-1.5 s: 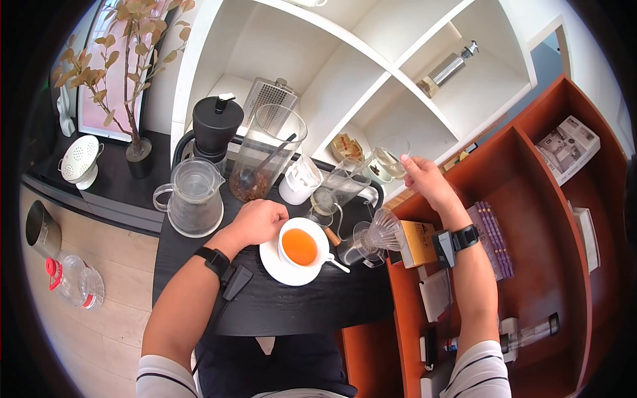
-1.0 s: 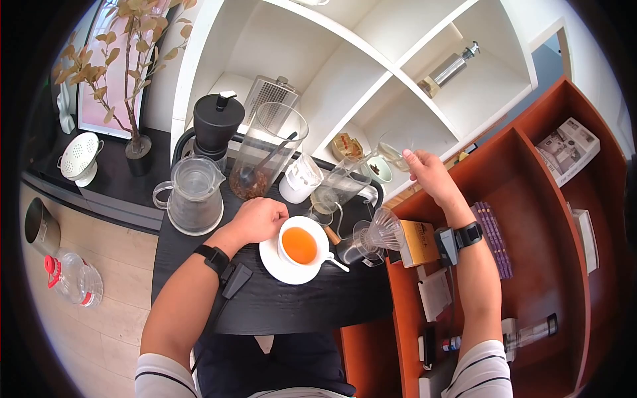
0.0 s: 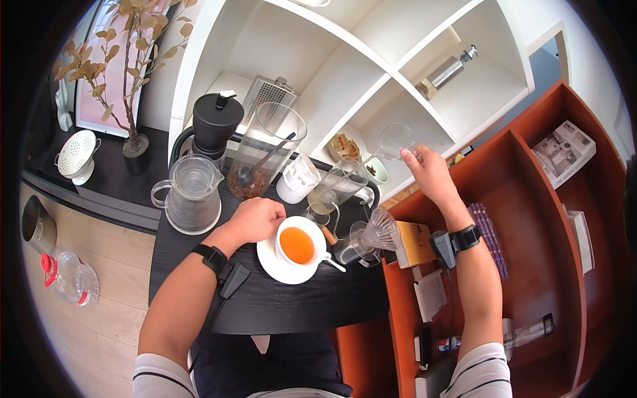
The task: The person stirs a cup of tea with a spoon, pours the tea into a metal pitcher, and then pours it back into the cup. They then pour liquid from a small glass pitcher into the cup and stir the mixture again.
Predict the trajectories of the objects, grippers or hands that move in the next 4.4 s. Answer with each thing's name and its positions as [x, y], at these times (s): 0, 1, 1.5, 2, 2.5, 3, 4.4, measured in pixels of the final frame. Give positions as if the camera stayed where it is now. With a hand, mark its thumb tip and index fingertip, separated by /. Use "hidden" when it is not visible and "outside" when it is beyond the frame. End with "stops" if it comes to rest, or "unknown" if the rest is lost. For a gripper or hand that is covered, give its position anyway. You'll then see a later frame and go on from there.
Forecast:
small clear glass pitcher: [395, 142] [382, 158] [381, 160] [392, 166] [372, 201] [364, 201] [365, 201]
right hand: [401, 150]/[416, 162] [380, 173]/[397, 170] [379, 175]/[395, 172] [404, 163]/[400, 180] [384, 195]/[380, 205] [380, 198]/[372, 210] [340, 180]/[355, 157]

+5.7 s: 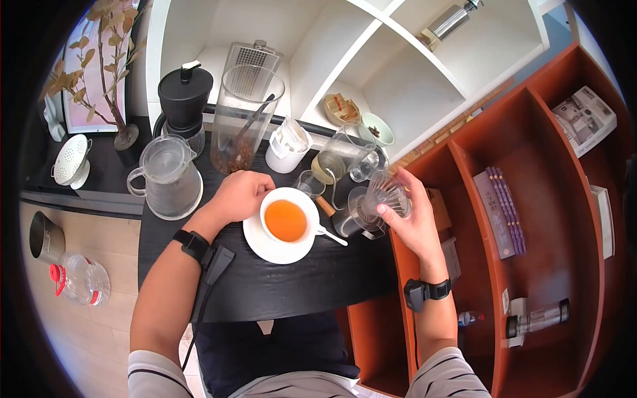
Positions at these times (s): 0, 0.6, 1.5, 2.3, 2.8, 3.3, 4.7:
clear ribbed coffee dripper: [385, 196] [385, 197] [385, 197] [384, 196] [404, 173] [388, 152] [388, 155]
right hand: [375, 208]/[399, 170] [416, 161]/[411, 157] [386, 166]/[384, 171] [371, 217]/[388, 169] [412, 179]/[422, 147] [380, 150]/[400, 134] [341, 146]/[357, 117]

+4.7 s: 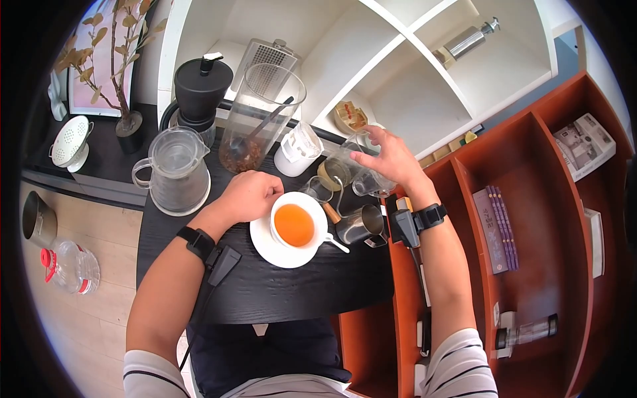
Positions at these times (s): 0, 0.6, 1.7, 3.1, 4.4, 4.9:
right hand: [353, 155]/[368, 127] [406, 160]/[416, 145] [384, 197]/[389, 194] [409, 199]/[406, 202] [378, 238]/[379, 240] [381, 236]/[377, 239]

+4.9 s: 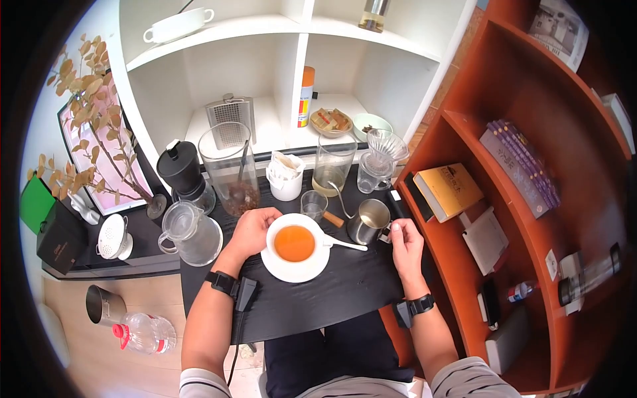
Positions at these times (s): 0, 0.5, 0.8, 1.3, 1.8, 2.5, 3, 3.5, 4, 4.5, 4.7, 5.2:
white spoon: [345, 244] [345, 244] [345, 244] [345, 244] [345, 244] [345, 244] [345, 244] [345, 244] [345, 245] [345, 239] [353, 230] [309, 227]
right hand: [392, 224]/[391, 227] [386, 225]/[388, 226] [385, 224]/[387, 228] [388, 222]/[386, 226] [389, 221]/[385, 227] [390, 221]/[385, 227] [392, 221]/[387, 225] [399, 224]/[399, 227] [354, 252]/[355, 245] [360, 250]/[361, 246] [365, 245]/[367, 243] [326, 223]/[325, 219]

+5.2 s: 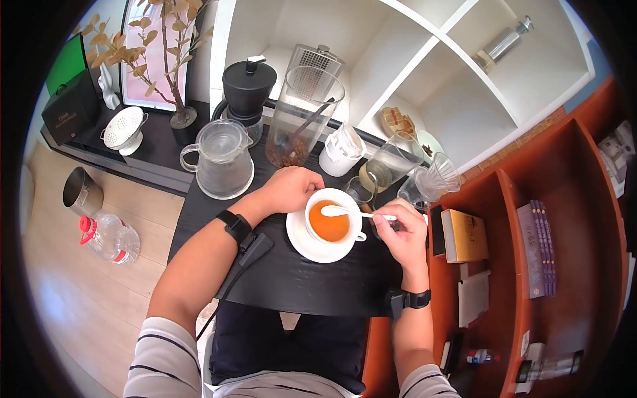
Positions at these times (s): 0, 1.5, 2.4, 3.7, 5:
right hand: [373, 217]/[375, 213] [359, 221]/[371, 204] [361, 219]/[373, 207] [367, 213]/[370, 205] [368, 218]/[370, 213]

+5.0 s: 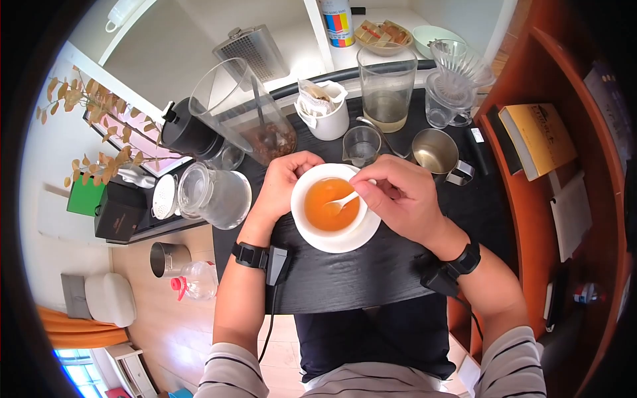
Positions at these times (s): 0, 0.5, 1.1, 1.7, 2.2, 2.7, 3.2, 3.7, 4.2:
white spoon: [350, 196] [345, 184] [344, 183] [354, 193] [356, 195] [354, 202] [352, 201] [348, 199] [355, 199]

